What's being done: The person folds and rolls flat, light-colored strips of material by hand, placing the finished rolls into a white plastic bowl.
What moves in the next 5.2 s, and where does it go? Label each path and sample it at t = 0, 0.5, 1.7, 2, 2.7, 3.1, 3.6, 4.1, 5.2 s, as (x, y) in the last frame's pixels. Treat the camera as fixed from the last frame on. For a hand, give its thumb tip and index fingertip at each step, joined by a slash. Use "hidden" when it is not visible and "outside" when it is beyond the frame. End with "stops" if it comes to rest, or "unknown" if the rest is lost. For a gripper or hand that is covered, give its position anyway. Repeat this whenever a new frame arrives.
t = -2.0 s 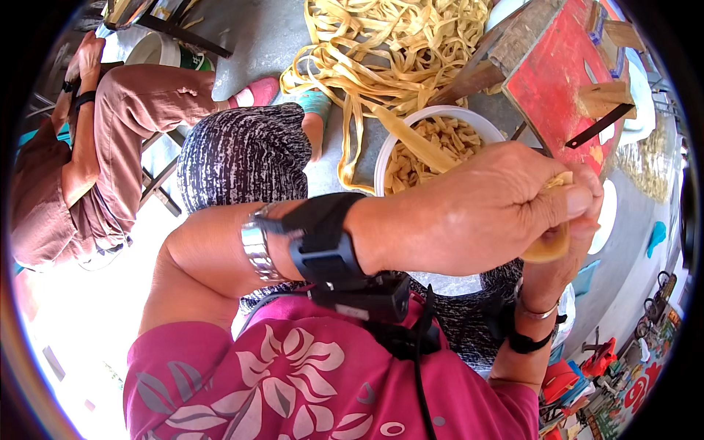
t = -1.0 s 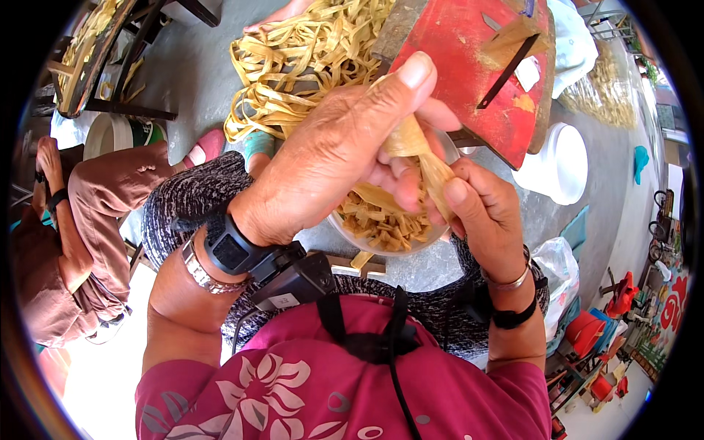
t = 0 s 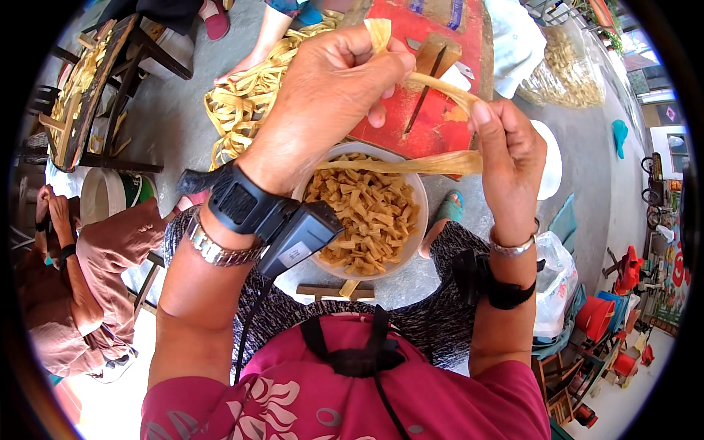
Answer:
long flat yellow tofu-skin strip: (440, 164) (446, 178) (382, 233) (352, 192) (315, 215) (328, 214) (339, 210) (310, 203) (266, 208)
left hand: (411, 59)/(410, 67) (402, 189)/(389, 179) (364, 211)/(339, 255) (346, 224)/(330, 241) (305, 209)/(305, 190) (307, 217)/(318, 200) (329, 215)/(318, 157) (240, 152)/(291, 190) (226, 143)/(238, 141)
right hand: (476, 109)/(475, 125) (503, 129)/(480, 140) (416, 143)/(394, 162) (361, 154)/(345, 166) (324, 193)/(323, 178) (344, 181)/(341, 177) (331, 181)/(323, 175) (355, 171)/(357, 181) (274, 186)/(279, 171)

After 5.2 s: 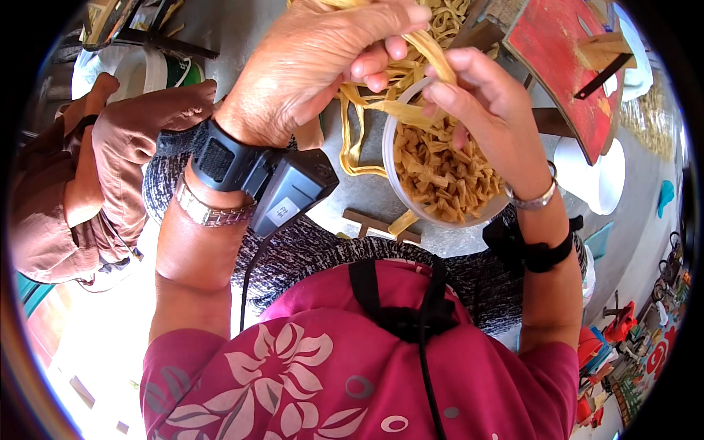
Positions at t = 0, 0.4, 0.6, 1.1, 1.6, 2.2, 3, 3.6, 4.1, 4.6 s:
long flat yellow tofu-skin strip: (418, 108) (471, 138) (500, 139) (555, 121) (536, 134) (527, 124) (459, 167) (441, 178) (446, 192) (491, 163)
left hand: (413, 5)/(419, 13) outside outside (585, 28)/(579, 30) (563, 18)/(550, 8) (484, 146)/(488, 127) (355, 73)/(335, 71) (337, 67)/(330, 60) (339, 70)/(335, 58) (333, 54)/(331, 45)
right hand: (436, 86)/(432, 73) (511, 92)/(507, 131) (551, 113)/(541, 147) (621, 113)/(599, 134) (607, 115)/(594, 137) (620, 134)/(601, 127) (623, 269)/(604, 252) (600, 224)/(569, 244) (590, 238)/(566, 242) (672, 288)/(664, 281)

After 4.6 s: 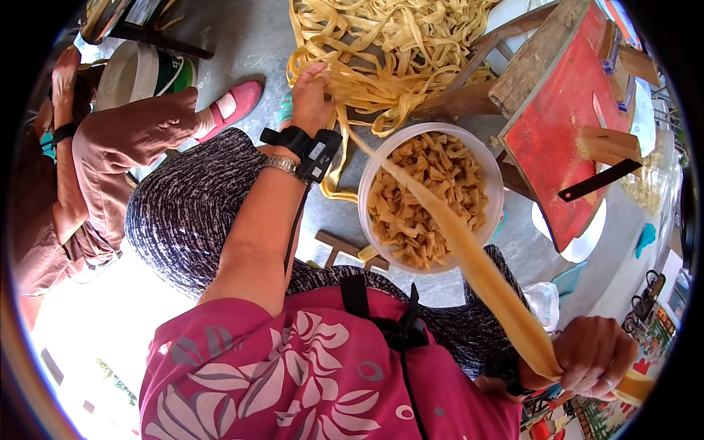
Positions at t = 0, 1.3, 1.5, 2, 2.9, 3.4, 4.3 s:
long flat yellow tofu-skin strip: (460, 242) (336, 85) (335, 94) (331, 97) (368, 59) (489, 241) (504, 407)
left hand: (326, 76)/(325, 65) (323, 66)/(314, 60) (319, 78)/(314, 74) (319, 79)/(309, 75) (322, 86)/(310, 80) (348, 108)/(367, 106) (575, 391)/(558, 396)
right hand: (599, 393)/(596, 382) (319, 96)/(313, 99) (326, 103)/(327, 97) (328, 103)/(328, 94) (410, 24)/(388, 20) unknown

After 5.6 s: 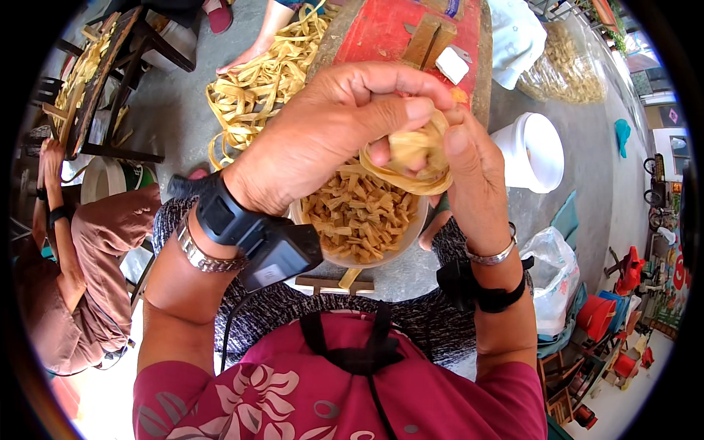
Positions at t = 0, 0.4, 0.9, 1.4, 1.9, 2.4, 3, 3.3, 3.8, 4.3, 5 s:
long flat yellow tofu-skin strip: (412, 154) (426, 137) (420, 159) (407, 121) (410, 148) (424, 154) (463, 66) (442, 154) (389, 207) (428, 202) (394, 171)
left hand: (426, 111)/(449, 109) (419, 137)/(454, 79) (402, 78)/(450, 128) (309, 14)/(375, 52) (408, 90)/(412, 123) (423, 123)/(422, 121) (413, 15)/(422, 25) (379, 47)/(372, 50) (406, 151)/(405, 189) (408, 206)/(417, 201) (402, 174)/(393, 164)
right hand: (459, 117)/(421, 138) (459, 108)/(422, 128) (505, 106)/(437, 113) (481, 138)/(458, 161) (411, 168)/(407, 177) (407, 169)/(408, 167) (481, 83)/(481, 100) (456, 90)/(457, 97) (332, 285)/(332, 273) (471, 164)/(431, 164) (419, 178)/(405, 166)

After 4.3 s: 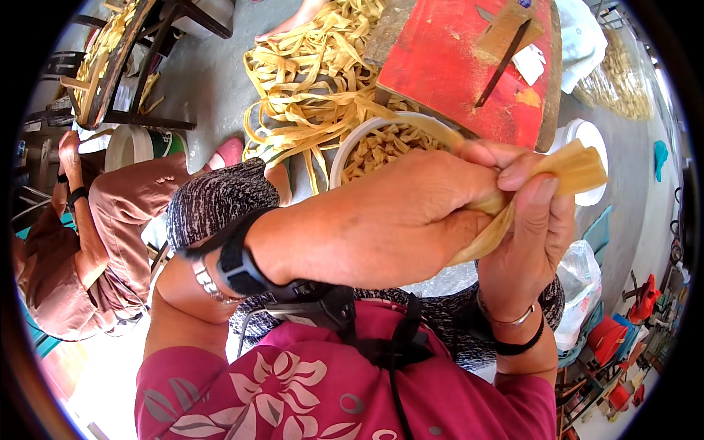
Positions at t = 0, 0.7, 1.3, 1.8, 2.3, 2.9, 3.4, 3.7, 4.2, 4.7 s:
long flat yellow tofu-skin strip: (497, 220) (468, 180) (410, 154) (385, 145) (469, 147) (452, 156) (507, 139) (491, 158) (413, 191) (411, 180)
left hand: (472, 218)/(482, 213) (482, 189)/(473, 175) (509, 222)/(539, 207) (503, 217)/(507, 167) (395, 10)/(481, 90) (454, 102)/(442, 111) (498, 14)/(492, 27) (461, 59)/(446, 61) (435, 177)/(450, 183) (421, 235)/(392, 275)
right hand: (554, 190)/(509, 179) (500, 197)/(474, 171) (512, 204)/(509, 178) (510, 202)/(525, 154) (511, 186)/(509, 186) (464, 179)/(464, 185) (562, 86)/(555, 118) (546, 112)/(538, 138) (403, 316)/(407, 302) (499, 177)/(459, 189)

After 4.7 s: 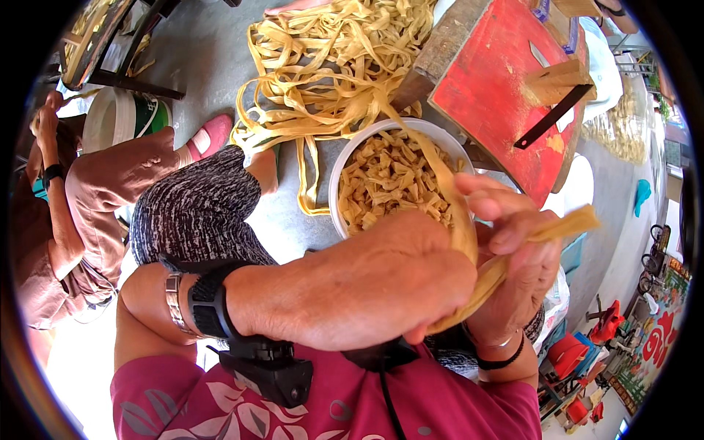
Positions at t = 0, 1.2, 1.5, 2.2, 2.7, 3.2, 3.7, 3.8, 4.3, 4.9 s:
long flat yellow tofu-skin strip: (462, 225) (392, 164) (408, 178) (463, 201) (471, 210) (575, 163) (540, 202) (533, 216) (418, 267) (503, 161)
small yellow tofu-skin knot: hidden hidden hidden hidden hidden hidden (495, 86) (487, 153) hidden hidden
left hand: (468, 284)/(432, 317) (482, 274)/(492, 238) (513, 250)/(517, 257) (483, 152)/(468, 179) (481, 173)/(475, 180) (563, 114)/(558, 117) (503, 124)/(484, 115) (489, 180)/(466, 165) (460, 171)/(460, 205) (476, 229)/(496, 217)
right hand: (544, 241)/(501, 239) (512, 267)/(483, 212) (537, 272)/(503, 210) (472, 218)/(456, 214) (473, 225)/(467, 227) (592, 187)/(566, 211) (568, 197)/(552, 214) (557, 228)/(544, 237) (404, 359)/(403, 339) (515, 192)/(480, 190)

